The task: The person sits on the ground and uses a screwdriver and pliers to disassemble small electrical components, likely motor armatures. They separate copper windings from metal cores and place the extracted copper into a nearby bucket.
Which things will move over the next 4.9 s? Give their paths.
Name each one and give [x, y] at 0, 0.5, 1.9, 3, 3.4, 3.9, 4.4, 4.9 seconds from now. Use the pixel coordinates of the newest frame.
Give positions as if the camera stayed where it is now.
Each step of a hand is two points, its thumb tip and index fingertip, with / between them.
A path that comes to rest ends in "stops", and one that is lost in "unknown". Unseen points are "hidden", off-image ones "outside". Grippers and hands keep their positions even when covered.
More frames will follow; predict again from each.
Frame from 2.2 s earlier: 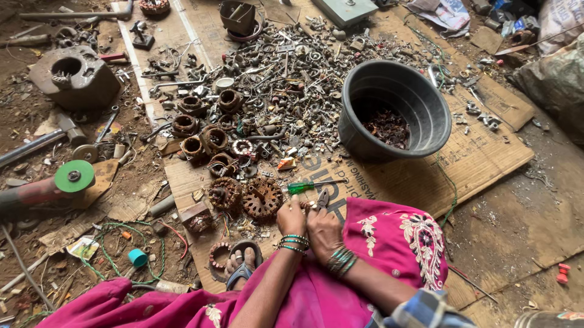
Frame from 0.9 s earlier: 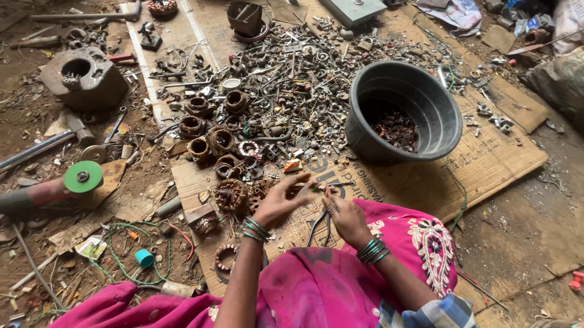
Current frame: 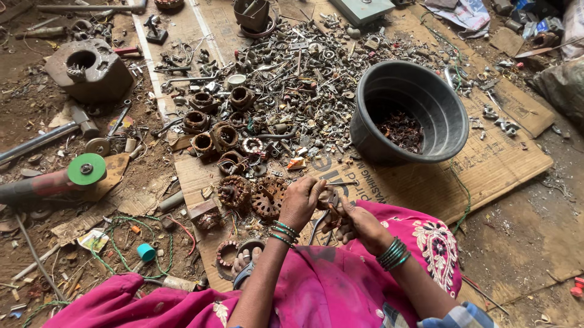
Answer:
brown copper wire winding bundle: [330, 200] [331, 194] [327, 181] [349, 200] [349, 184] [329, 192] [330, 194] [334, 189]
left hand: [323, 182]/[319, 190] [331, 182]/[328, 191] [334, 185]/[330, 203] [348, 214]/[333, 207] [346, 192]/[334, 205] [320, 188]/[316, 199] [324, 184]/[330, 194] [320, 178]/[326, 197]
right hand: [341, 194]/[323, 219] [339, 191]/[327, 198] [337, 192]/[338, 192] [366, 200]/[364, 192] [353, 187]/[363, 182] [338, 178]/[325, 190] [340, 186]/[339, 182] [342, 179]/[333, 185]

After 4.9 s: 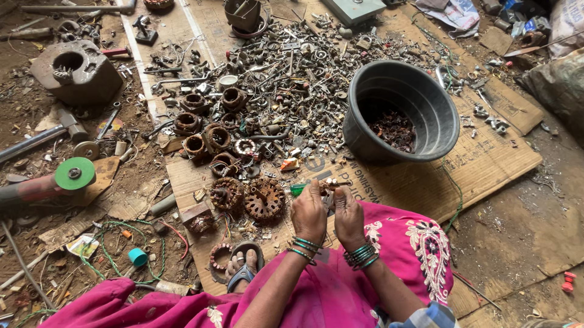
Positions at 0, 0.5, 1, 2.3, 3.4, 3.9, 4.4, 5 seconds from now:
brown copper wire winding bundle: [328, 190] [328, 194] [327, 196] [322, 192] [309, 190] [290, 187] [291, 191] [291, 194]
left hand: [313, 179]/[320, 198] [315, 183]/[314, 198] [318, 184]/[323, 201] [310, 186]/[316, 199] [297, 183]/[308, 192] [279, 173]/[287, 192] [281, 173]/[294, 190] [280, 177]/[281, 192]
right hand: [335, 180]/[327, 186] [339, 183]/[330, 206] [325, 193]/[337, 191] [317, 186]/[319, 171] [317, 184]/[320, 178] [296, 199]/[303, 198] [299, 196]/[301, 185] [290, 190]/[286, 189]

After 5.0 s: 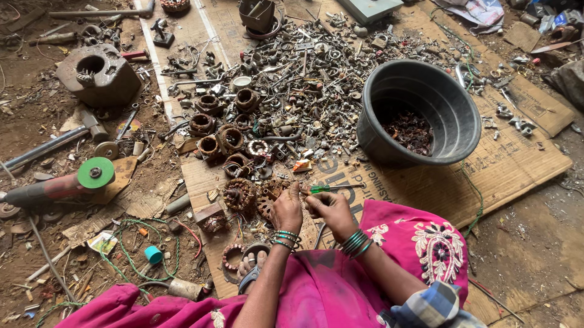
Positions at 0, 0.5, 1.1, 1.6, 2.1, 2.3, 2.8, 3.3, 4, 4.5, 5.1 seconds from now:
brown copper wire winding bundle: [303, 196] [287, 196] [309, 199] [306, 198] [304, 205] [302, 201] [312, 194] [318, 187] [318, 185] [311, 189] [313, 193]
left hand: [292, 178]/[293, 193] [275, 170]/[281, 191] [302, 182]/[303, 204] [299, 177]/[302, 204] [297, 185]/[299, 207] [297, 183]/[296, 201] [299, 182]/[314, 200] [316, 190]/[309, 192] [311, 179]/[317, 195] [296, 177]/[306, 196] [299, 182]/[307, 197]
right hand: [302, 192]/[298, 191] [342, 185]/[342, 183] [311, 196]/[310, 191] [309, 189]/[305, 202] [310, 210]/[314, 210] [311, 208]/[313, 208] [323, 194]/[320, 192] [324, 188]/[322, 201] [325, 189]/[320, 180] [314, 201]/[310, 202] [313, 201]/[310, 209]

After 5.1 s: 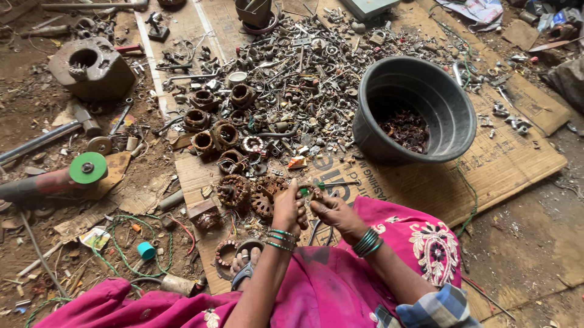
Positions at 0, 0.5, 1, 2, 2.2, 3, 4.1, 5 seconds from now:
brown copper wire winding bundle: [308, 190] [328, 194] [322, 189] [309, 193] [315, 196] [307, 191] [311, 192] [304, 194]
left hand: [294, 179]/[302, 194] [310, 186]/[323, 198] [317, 181]/[315, 198] [296, 181]/[303, 195] [310, 191]/[309, 195] [297, 175]/[295, 184] [310, 190]/[308, 182] [304, 186]/[306, 182]
right hand: [307, 198]/[304, 206] [330, 178]/[333, 177] [321, 192]/[321, 183] [314, 189]/[316, 205] [316, 196]/[316, 210] [308, 198]/[308, 190] [315, 185]/[315, 192] [306, 197]/[313, 201]

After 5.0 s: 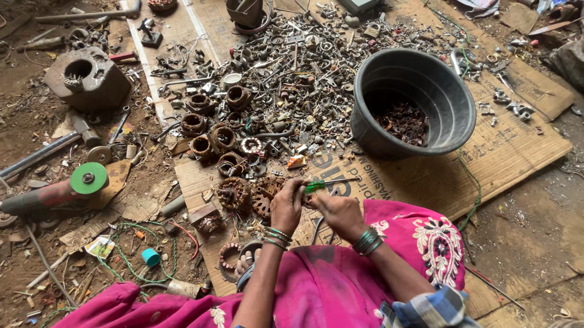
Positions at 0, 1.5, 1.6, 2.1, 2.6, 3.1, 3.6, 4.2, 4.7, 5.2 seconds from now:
brown copper wire winding bundle: [305, 193] [302, 198] [284, 199] [280, 195] [297, 189] [314, 187] [315, 190] [318, 191] [324, 202] [328, 188]
left hand: [305, 184]/[306, 180] [300, 175]/[308, 186] [282, 180]/[285, 191] [273, 176]/[282, 177] [297, 175]/[304, 170] [310, 180]/[316, 178] [312, 182]/[314, 180] [314, 182]/[312, 174] [309, 182]/[312, 179] [321, 199]/[326, 195]
right hand: [307, 196]/[314, 199] [306, 194]/[309, 197] [302, 205]/[312, 213] [349, 171]/[347, 172] [318, 181]/[310, 181] [321, 184]/[315, 188] [316, 184]/[309, 188] [321, 179]/[316, 189] [321, 181]/[315, 195] [327, 172]/[320, 186]

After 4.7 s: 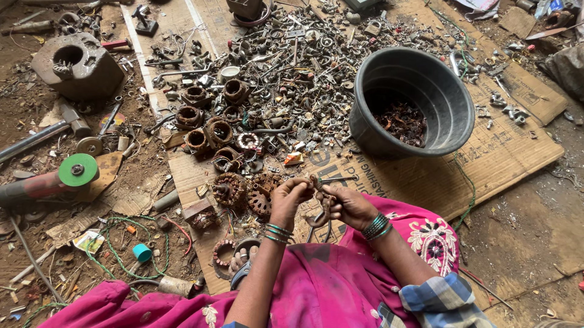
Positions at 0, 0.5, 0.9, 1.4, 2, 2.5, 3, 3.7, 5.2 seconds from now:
brown copper wire winding bundle: [320, 200] [325, 186] [314, 214] [329, 204] [329, 185] [324, 186] [334, 188] [326, 193] [317, 185]
left hand: [306, 180]/[309, 177] [317, 197]/[323, 193] [285, 171]/[289, 169] [287, 174]/[289, 170] [302, 174]/[308, 171] [321, 189]/[320, 186] [328, 189]/[329, 185] [292, 183]/[288, 172] [306, 175]/[314, 178]
right hand: [318, 179]/[311, 193] [325, 170]/[317, 183] [307, 203]/[306, 215] [320, 186]/[317, 204] [331, 171]/[319, 183] [327, 182]/[317, 181] [337, 160]/[322, 165] [325, 190]/[318, 182] [333, 170]/[318, 172]

